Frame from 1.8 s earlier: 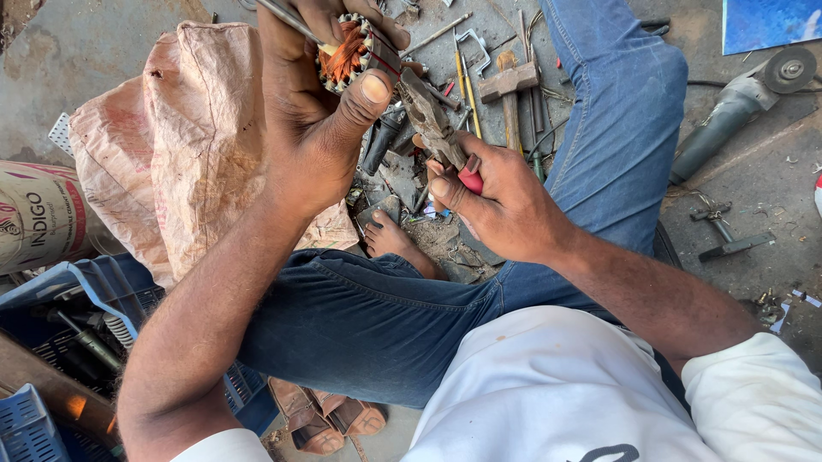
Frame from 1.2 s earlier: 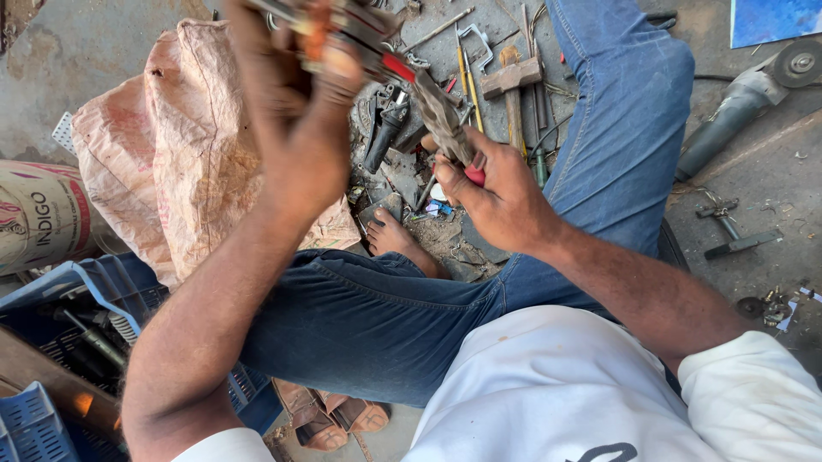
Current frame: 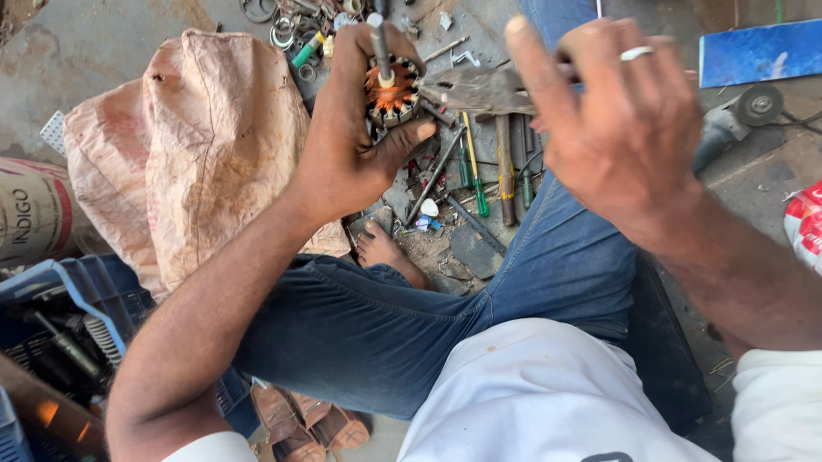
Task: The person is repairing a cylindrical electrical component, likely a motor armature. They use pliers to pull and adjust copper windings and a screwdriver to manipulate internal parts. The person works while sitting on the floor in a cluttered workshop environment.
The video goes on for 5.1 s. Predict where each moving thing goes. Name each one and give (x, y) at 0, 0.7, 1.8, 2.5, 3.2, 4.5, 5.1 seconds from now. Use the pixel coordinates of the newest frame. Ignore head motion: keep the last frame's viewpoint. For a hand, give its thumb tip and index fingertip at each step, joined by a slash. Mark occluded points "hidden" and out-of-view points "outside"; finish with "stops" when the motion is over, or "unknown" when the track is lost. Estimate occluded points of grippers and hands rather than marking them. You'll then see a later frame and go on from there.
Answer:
copper-wound motor armature: (392, 92) (391, 81) (368, 81) (366, 73) (381, 75) (349, 52) (372, 97)
red-handled pliers: (520, 92) (518, 65) (476, 84) (450, 162) (450, 164) (460, 176) (471, 181)
left hand: (441, 124)/(406, 65) (431, 124)/(393, 61) (415, 124)/(373, 59) (377, 98)/(376, 36) (398, 106)/(383, 51) (329, 63)/(333, 7) (379, 146)/(380, 68)
right hand: (567, 69)/(528, 14) (586, 54)/outside (507, 61)/(493, 6) (443, 196)/(435, 185) (441, 196)/(432, 185) (452, 209)/(432, 182) (454, 200)/(437, 172)

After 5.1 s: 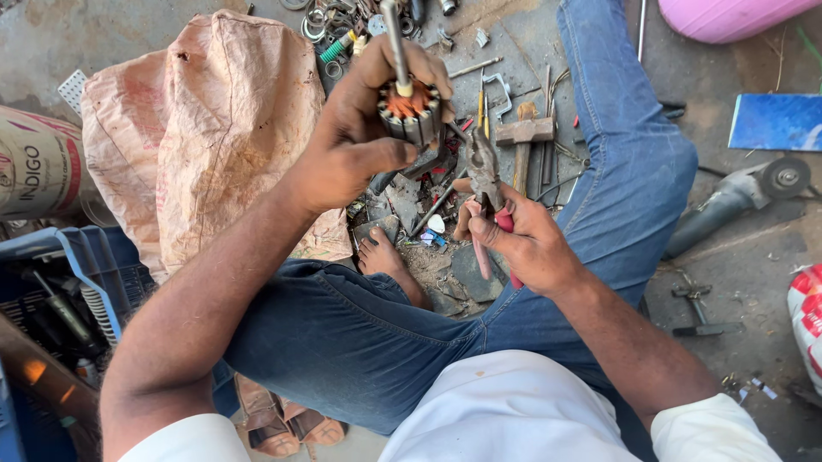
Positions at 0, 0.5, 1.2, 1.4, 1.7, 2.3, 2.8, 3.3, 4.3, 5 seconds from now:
copper-wound motor armature: (411, 113) (401, 98) (398, 95) (393, 88) (404, 85) (392, 112) (431, 107) (440, 110) (447, 119) (450, 117)
red-handled pliers: (489, 203) (486, 196) (510, 199) (514, 198) (528, 194) (528, 201) (528, 211) stops
left hand: (410, 161)/(425, 88) (390, 107)/(413, 55) (411, 112)/(386, 65) (412, 95)/(381, 60) (409, 118)/(384, 48) (394, 136)/(367, 80) (421, 158)/(401, 66) (427, 161)/(420, 62) (446, 166)/(428, 78) (448, 165)/(426, 79)
right hand: (471, 220)/(457, 190) (477, 194)/(471, 186) (507, 207)/(515, 192) (511, 206)/(523, 192) (518, 202)/(539, 195) (469, 178)/(438, 157) (465, 160)/(482, 120) (474, 159)/(499, 115) (484, 137)/(488, 115) (497, 112)/(490, 108)

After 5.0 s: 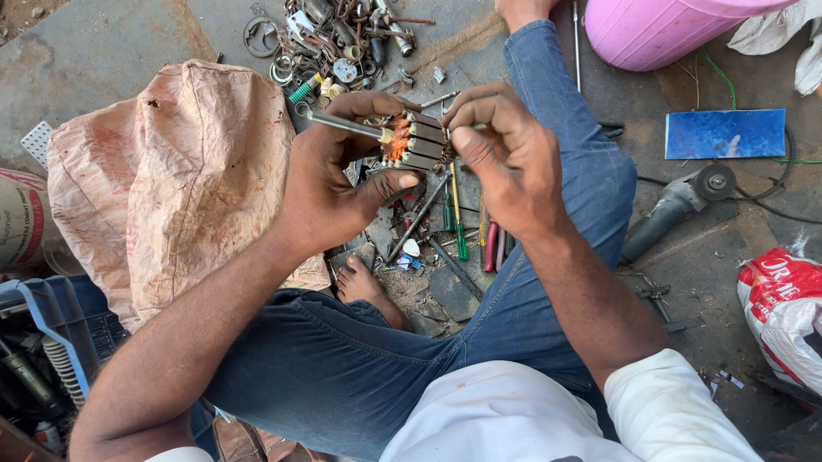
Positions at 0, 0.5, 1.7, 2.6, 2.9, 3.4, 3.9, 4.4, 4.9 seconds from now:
copper-wound motor armature: (417, 141) (416, 148) (424, 152) (384, 143) (373, 129) (365, 127) (362, 126) (383, 137) (380, 136)
long yellow screwdriver with bright green handle: (456, 199) (456, 199) (456, 199) (463, 176) (508, 143) (481, 185) (495, 180) (494, 186) (508, 189)
left hand: (418, 183)/(393, 108) (412, 188)/(389, 131) (418, 187)/(438, 123) (415, 175)/(401, 127) (421, 158)/(380, 96) (418, 158)/(371, 95) (413, 149)/(366, 97) (425, 159)/(390, 119) (428, 173)/(386, 110)
right hand: (458, 135)/(452, 132) (472, 147)/(471, 133) (473, 131)/(464, 117) (459, 219)/(464, 216) (498, 233)/(499, 215) (505, 252)/(510, 212) (519, 243)/(526, 204) (519, 253)/(521, 213) (526, 253)/(531, 215)

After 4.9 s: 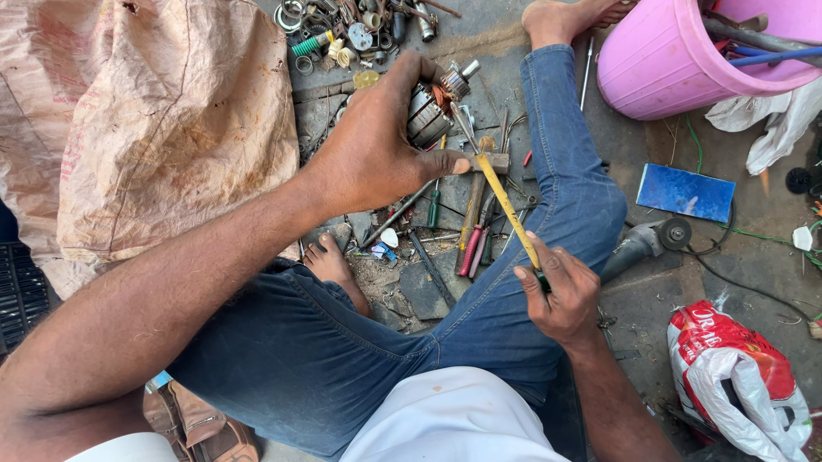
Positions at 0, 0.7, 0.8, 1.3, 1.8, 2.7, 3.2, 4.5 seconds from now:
copper-wound motor armature: (428, 114) (434, 117) (433, 116) (437, 116) (442, 118) (446, 132) (446, 132) (455, 136)
long yellow screwdriver with bright green handle: (502, 199) (509, 200) (509, 200) (494, 200) (496, 203) (497, 213) (495, 208) (498, 181)
left hand: (468, 168)/(444, 89) (470, 163)/(447, 80) (472, 163)/(447, 79) (487, 152)/(451, 91) (493, 177)/(453, 85) (496, 191)/(461, 112) (486, 199)/(457, 112) (461, 181)/(468, 99)
right hand: (516, 266)/(531, 231) (524, 269)/(538, 235) (527, 268)/(542, 234) (480, 271)/(498, 239) (499, 265)/(518, 232) (490, 291)/(493, 253) (485, 284)/(496, 246) (485, 221)/(483, 203)

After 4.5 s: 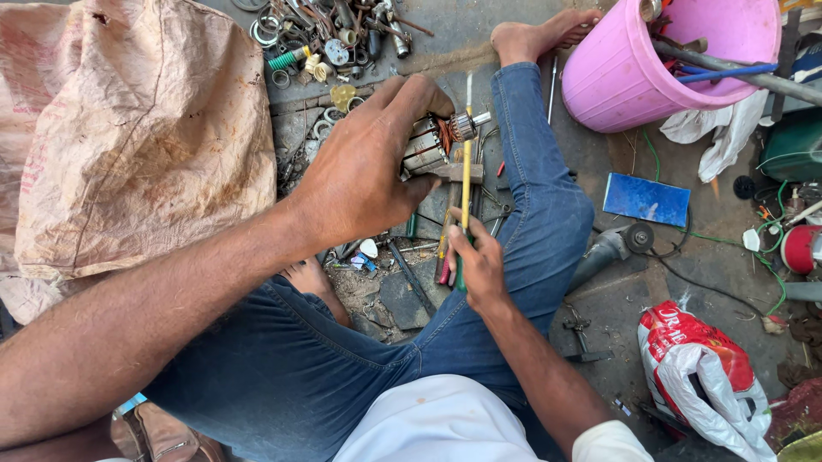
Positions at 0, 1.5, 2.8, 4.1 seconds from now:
copper-wound motor armature: (426, 144) (403, 99) stops
long yellow screwdriver with bright green handle: (465, 190) (482, 158) (457, 192) (457, 192)
dark green screwdriver with yellow-taped shaft: (411, 222) (411, 222) (461, 203) (459, 202)
left hand: (433, 187)/(439, 110) (426, 122)/(420, 92) (453, 173)/(421, 84) (452, 143)/(412, 76)
right hand: (452, 230)/(450, 212) (462, 199)/(482, 185) (481, 275)/(496, 239) (495, 281)/(505, 246)

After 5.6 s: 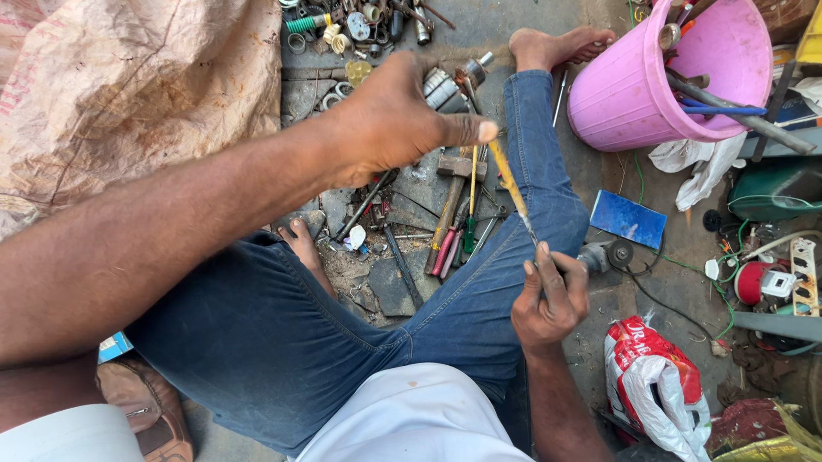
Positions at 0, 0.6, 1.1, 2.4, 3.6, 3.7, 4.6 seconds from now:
copper-wound motor armature: (444, 92) (456, 98) (461, 102) (462, 92) (465, 119) stops
dark green screwdriver with yellow-taped shaft: (511, 186) (521, 202) (522, 192) (519, 184) (525, 210) (523, 208) (518, 205)
left hand: (499, 143)/(478, 96) (486, 157)/(463, 75) (491, 150)/(470, 62) (504, 126)/(466, 50) (483, 173)/(474, 92) (482, 172)/(477, 89) (494, 156)/(462, 81)
right hand: (528, 259)/(540, 243) (539, 278)/(549, 261) (541, 278)/(551, 255) (531, 275)/(542, 255) (546, 284)/(553, 266) (545, 285)/(552, 266) (529, 283)/(541, 265)

